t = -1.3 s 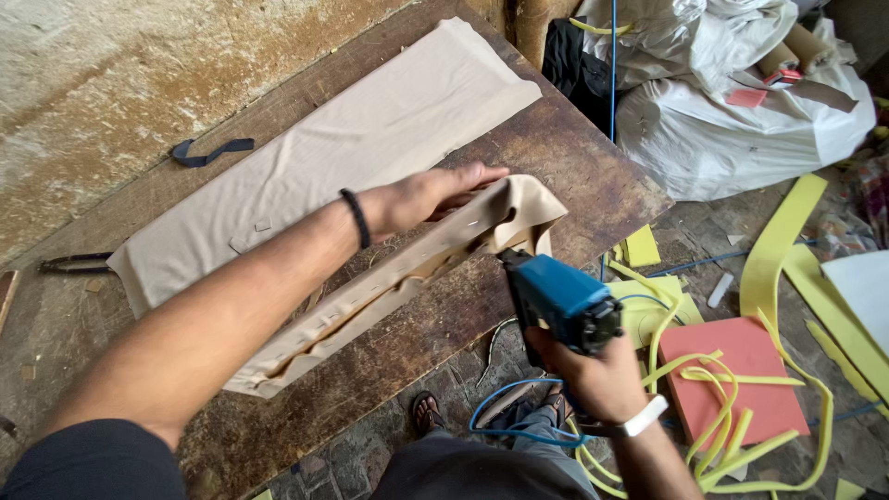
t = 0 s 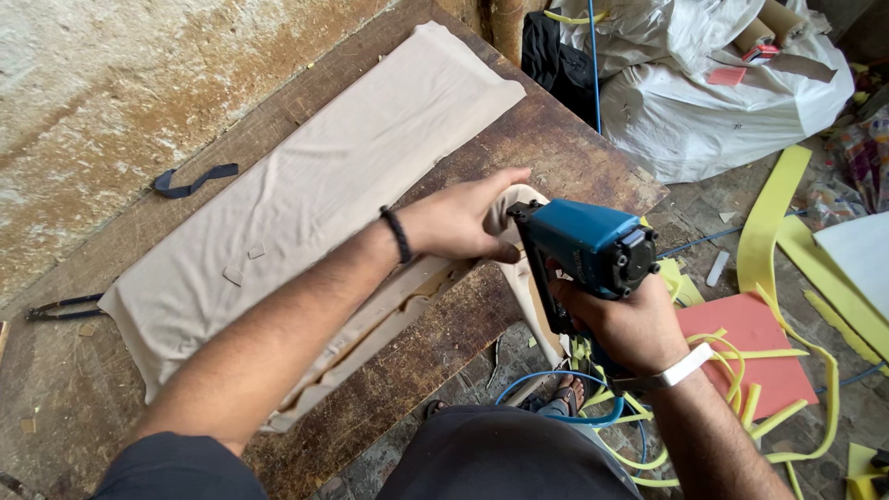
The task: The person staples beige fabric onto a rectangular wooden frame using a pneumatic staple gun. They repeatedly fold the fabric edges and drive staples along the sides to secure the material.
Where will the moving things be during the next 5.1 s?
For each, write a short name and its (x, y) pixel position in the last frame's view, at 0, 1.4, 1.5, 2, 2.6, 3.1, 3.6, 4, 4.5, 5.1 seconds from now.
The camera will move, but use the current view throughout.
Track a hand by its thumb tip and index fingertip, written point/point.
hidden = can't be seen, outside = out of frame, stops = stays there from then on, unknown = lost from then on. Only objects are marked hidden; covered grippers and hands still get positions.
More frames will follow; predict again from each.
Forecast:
blue pneumatic staple gun: (583, 264) (637, 324) (645, 334) (610, 378) (412, 342) (425, 336) (428, 330) (428, 330) (428, 330) (414, 340)
U-shaped wooden frame wrapped in beige fabric: (389, 317) (404, 363) (419, 394) (433, 250) (372, 261) (426, 236) (389, 239) (385, 230) (388, 241) (363, 241)
left hand: (507, 259)/(521, 178) (489, 291)/(510, 264) (494, 321)/(518, 289) (128, 450)/(216, 337) (251, 419)/(276, 361) (306, 401)/(315, 369) (311, 335)/(339, 339) (292, 325)/(321, 310) (310, 349)/(313, 323) (309, 349)/(304, 312)
right hand: (560, 289)/(561, 264) (615, 341)/(622, 345) (625, 352)/(629, 355) (587, 392)/(598, 394) (415, 377)/(431, 351) (436, 356)/(411, 329) (301, 321)/(306, 343) (333, 337)/(338, 347) (375, 343)/(379, 344) (433, 368)/(449, 346)

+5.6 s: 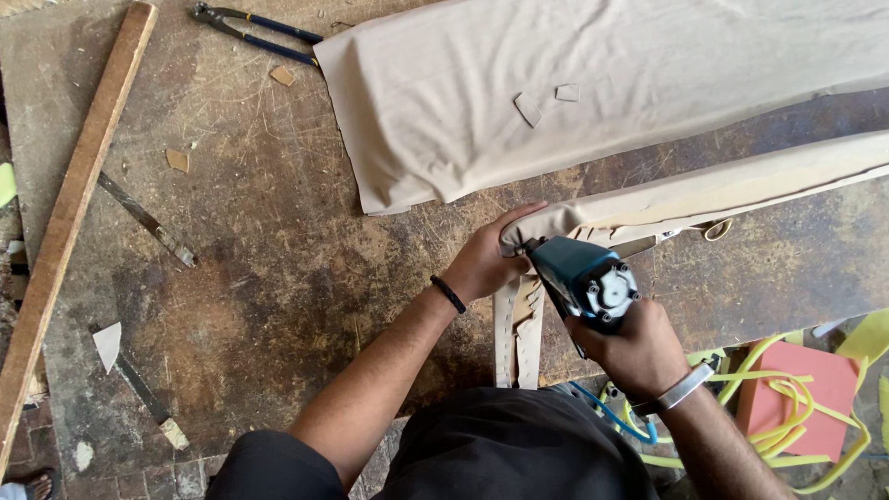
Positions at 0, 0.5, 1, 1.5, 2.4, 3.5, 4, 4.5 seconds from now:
blue pneumatic staple gun: (583, 286) (623, 290) (633, 291) (691, 309) (648, 301) (638, 306) (653, 310) (708, 310)
U-shaped wooden frame wrapped in beige fabric: (729, 186) (740, 188) (810, 176) (807, 189) (793, 191) (791, 186) (785, 164) (653, 167)
left hand: (539, 265)/(541, 209) (541, 275)/(544, 216) (572, 201)/(602, 207) (574, 261)/(622, 208) (553, 286)/(596, 219) (536, 279)/(589, 213) (503, 228)/(503, 216) (370, 226)/(372, 212)
right hand: (572, 323)/(590, 332) (606, 329)/(614, 334) (610, 336)/(614, 314) (649, 339)/(655, 328) (618, 345)/(627, 331) (613, 346)/(623, 320) (622, 333)/(628, 322) (665, 322)/(697, 289)

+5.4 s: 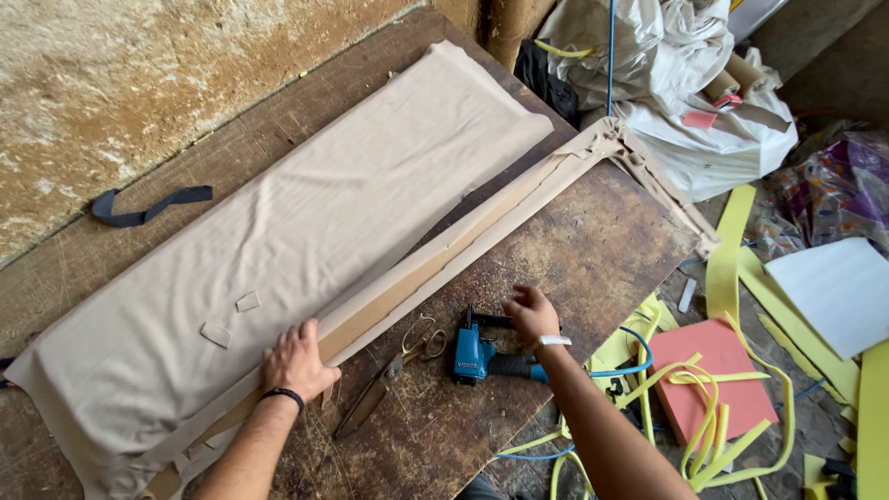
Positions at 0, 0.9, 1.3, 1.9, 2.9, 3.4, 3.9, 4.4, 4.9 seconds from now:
U-shaped wooden frame wrapped in beige fabric: (410, 278) (368, 404) (360, 437) (237, 452) (183, 498) (307, 452) (428, 372) (420, 378) (425, 369)
left hand: (332, 376)/(311, 326) outside/(289, 472) outside/(277, 486) outside (298, 465)/(284, 364) (469, 349)/(480, 236) (552, 227)/(553, 187) (544, 179)/(573, 178) (564, 200)/(583, 172)
right hand: (506, 301)/(516, 286) (471, 289)/(491, 296) (456, 329)/(488, 333) (350, 324)/(344, 305) (462, 318)/(506, 285) (561, 241)/(531, 241) (611, 215)/(581, 205) (596, 196)/(570, 189) (586, 201)/(574, 191)

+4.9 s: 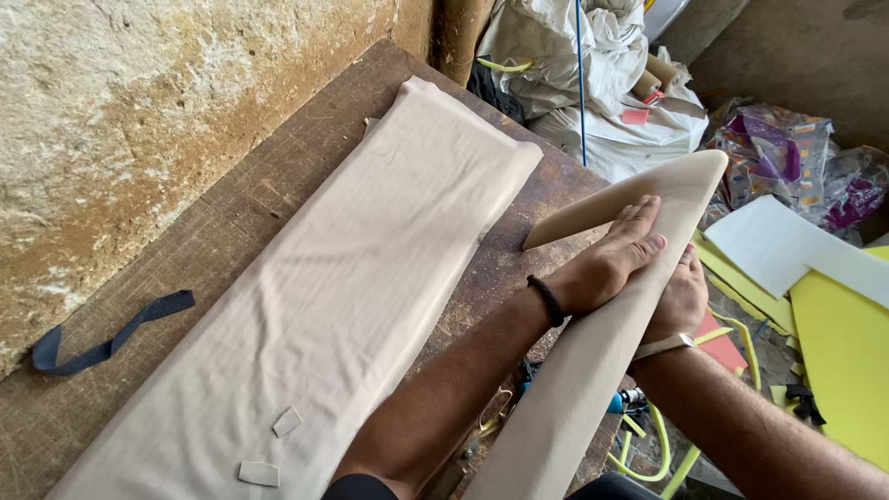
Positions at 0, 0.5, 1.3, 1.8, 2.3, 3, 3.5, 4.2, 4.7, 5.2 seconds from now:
blue pneumatic staple gun: (611, 401) (611, 401) (577, 407) (741, 246) (739, 308) (623, 412) (639, 386) (690, 356) (623, 331) (653, 373)
U-shaped wooden frame wrapped in beige fabric: (542, 451) (495, 472) (433, 494) (463, 440) (466, 468) outside outside outside outside (451, 485)
left hand: (653, 239)/(649, 199) (643, 213)/(612, 157) (603, 232)/(609, 149) (575, 248)/(591, 159) (584, 273)/(604, 160) (552, 269)/(530, 214) (524, 297)/(533, 202) (519, 334)/(555, 212) (536, 347)/(569, 215) (643, 247)/(633, 151)
right hand: (674, 235)/(646, 222) (621, 213)/(601, 211) (571, 418)/(558, 381) (680, 277)/(666, 240) (662, 324)/(649, 287) (584, 431)/(589, 420) (605, 406)/(590, 367) (629, 378)/(611, 326) (603, 361)/(603, 345) (603, 358)/(582, 336)

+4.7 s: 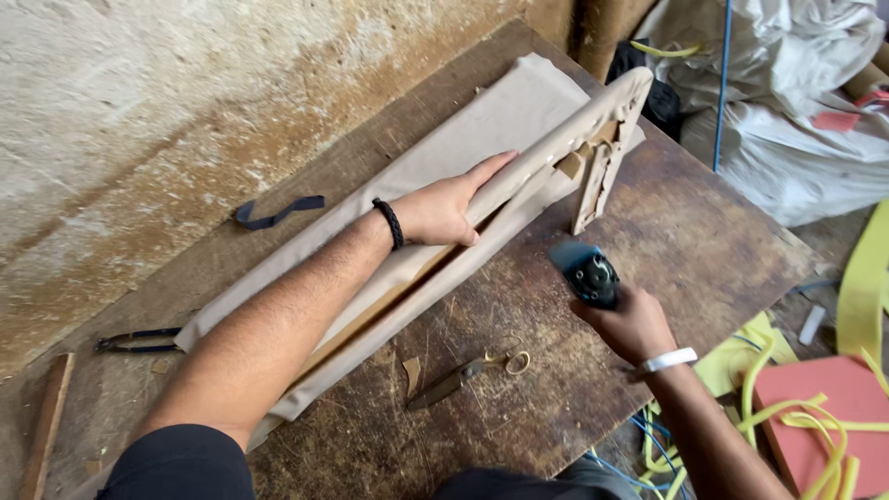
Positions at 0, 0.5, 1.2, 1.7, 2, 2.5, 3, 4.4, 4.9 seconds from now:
blue pneumatic staple gun: (588, 276) (608, 321) (608, 321) (608, 321) (608, 321) (615, 319) (588, 281) (465, 292) (516, 268)
U-shaped wooden frame wrapped in beige fabric: (340, 331) (389, 314) (427, 327) (438, 315) (387, 320) (388, 268) (396, 274) (356, 296) (355, 300)
left hand: (470, 241)/(512, 145) (594, 190)/(612, 108) (537, 185)/(558, 159) (597, 192)/(613, 142) (532, 194)/(534, 140) (500, 202)/(541, 133) (501, 203)/(543, 134) (453, 220)/(469, 164) (436, 251)/(479, 171)
right hand: (577, 308)/(594, 303) (559, 292)/(557, 277) (590, 200)/(572, 196) (602, 211)/(583, 206) (555, 191)/(539, 197) (589, 352)/(607, 313) (590, 309)/(595, 283) (465, 326)/(472, 320) (511, 297)/(512, 262)

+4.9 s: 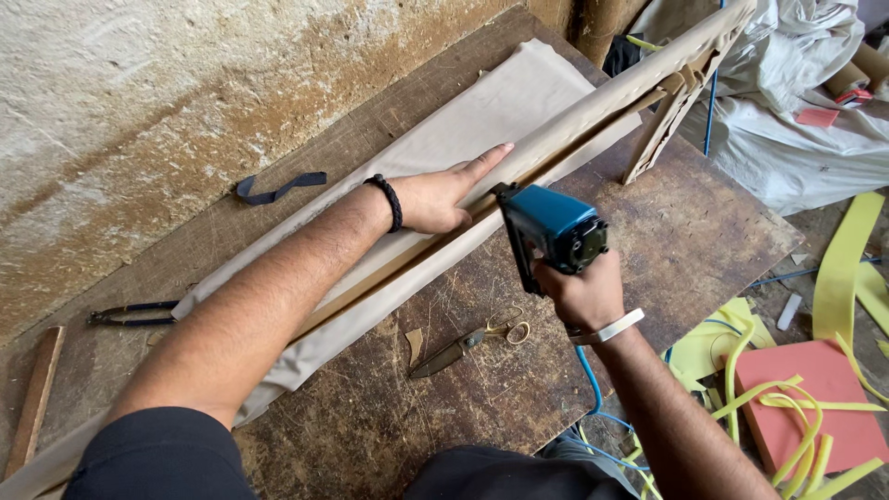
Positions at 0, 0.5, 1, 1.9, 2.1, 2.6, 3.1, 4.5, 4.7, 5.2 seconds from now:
blue pneumatic staple gun: (550, 233) (491, 271) (591, 283) (613, 260) stops
U-shaped wooden frame wrapped in beige fabric: (382, 267) (376, 262) (391, 262) (451, 326) (486, 327) (780, 304) (717, 279) (537, 309) (547, 292) (564, 268)
left hand: (463, 220)/(510, 140) (394, 291)/(422, 194) (378, 301)/(403, 228) (436, 346)/(461, 314) (452, 346)/(483, 312) (578, 425)/(589, 417) (682, 425)/(644, 342) (501, 385)/(495, 359) (517, 375)/(503, 350) (532, 331)/(527, 328)
right hand: (540, 264)/(540, 231) (491, 302)/(501, 300) (588, 312)/(602, 275) (518, 307)/(473, 260) (547, 315)/(526, 278) (786, 348)/(842, 318) (663, 310)/(716, 303) (541, 312)/(525, 295) (542, 312)/(530, 304) (544, 293)/(536, 298)

